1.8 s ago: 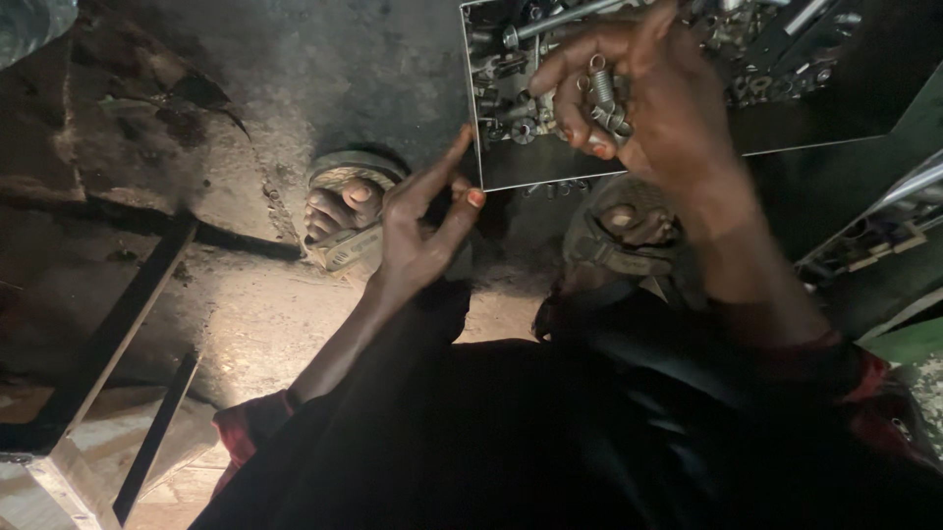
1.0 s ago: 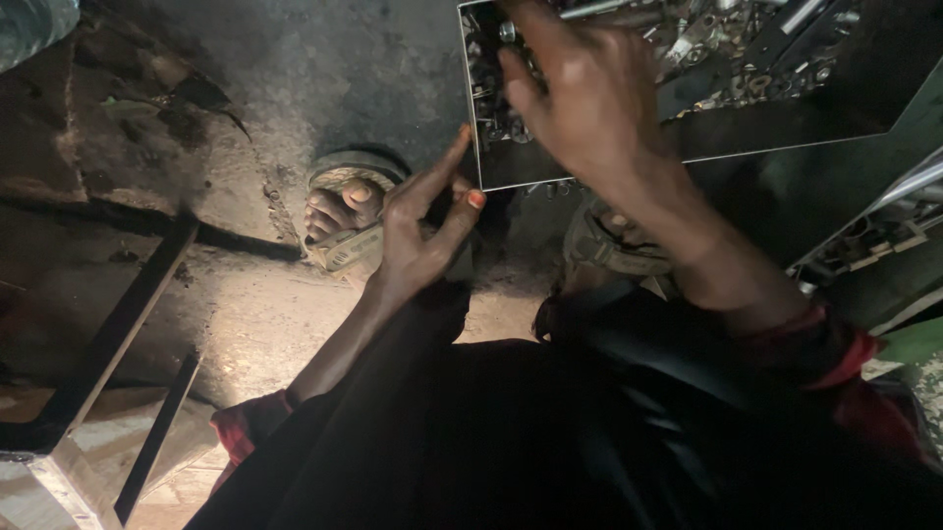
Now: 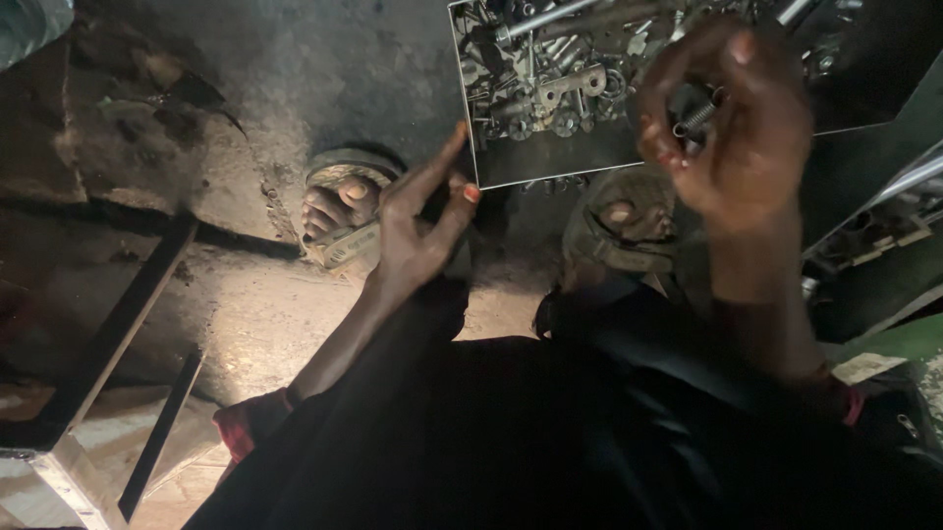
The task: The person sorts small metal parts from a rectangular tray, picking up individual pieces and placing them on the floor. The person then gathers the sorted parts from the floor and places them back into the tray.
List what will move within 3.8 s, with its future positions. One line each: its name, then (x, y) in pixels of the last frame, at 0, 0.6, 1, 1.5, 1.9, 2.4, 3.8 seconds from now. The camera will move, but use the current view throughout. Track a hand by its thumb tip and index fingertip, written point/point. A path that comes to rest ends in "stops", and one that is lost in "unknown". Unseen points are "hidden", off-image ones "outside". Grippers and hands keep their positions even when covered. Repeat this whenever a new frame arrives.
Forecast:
left hand: (470, 193)/(454, 126) (449, 134)/(428, 72) (437, 106)/(422, 52) outside unknown
right hand: (736, 49)/(674, 99) (575, 190)/(545, 156) (554, 183)/(525, 140) (690, 111)/(696, 71) unknown

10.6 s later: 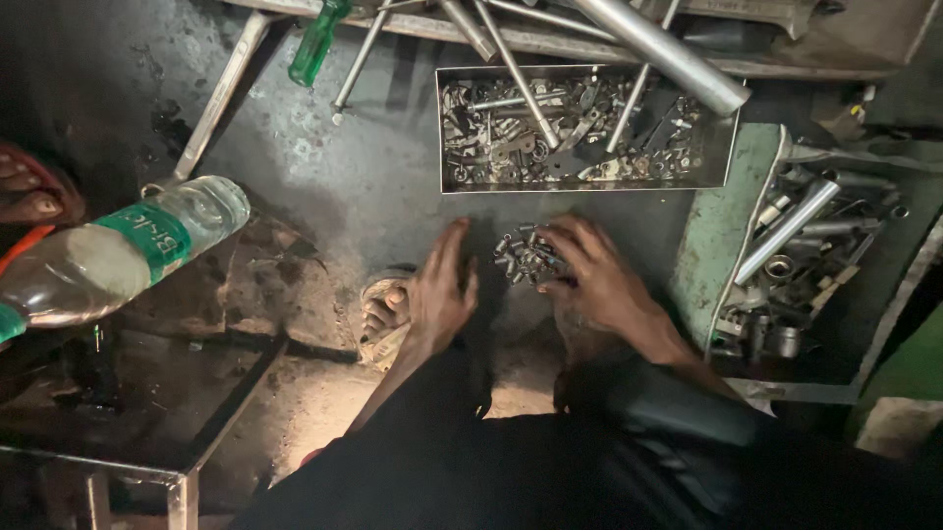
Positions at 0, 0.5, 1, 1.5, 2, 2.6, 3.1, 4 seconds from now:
bunch of small bolts: (528, 255) (528, 255) (528, 255) (528, 255) (531, 264) (524, 251) (527, 246) (511, 240)
small dark flat sheet: hidden (477, 240) (596, 234) (643, 216) (643, 220) (643, 220) (643, 220) hidden
left hand: (470, 261)/(459, 223) (470, 259)/(454, 218) (498, 275)/(478, 224) (477, 290)/(488, 221) (481, 273)/(505, 223) (499, 281)/(507, 229) (511, 236)/(512, 217) (485, 184)/(526, 153)
right hand: (543, 293)/(540, 230) (548, 280)/(549, 225) (594, 246)/(598, 210) (621, 229)/(640, 202) (542, 276)/(524, 221) (537, 267)/(528, 226) (524, 261)/(528, 221) (584, 262)/(571, 187)

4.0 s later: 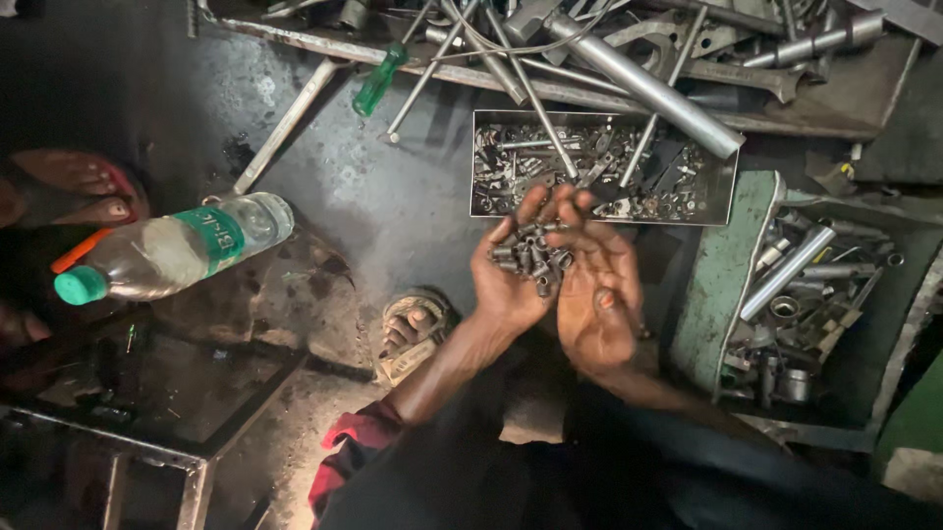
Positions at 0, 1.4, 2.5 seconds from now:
bunch of small bolts: (532, 255) (490, 299) (474, 321)
left hand: (505, 219)/(545, 192) (475, 276)/(507, 265) (468, 297)/(483, 308)
right hand: (597, 288)/(586, 221) (565, 322)/(560, 304) (627, 295)/(642, 248)

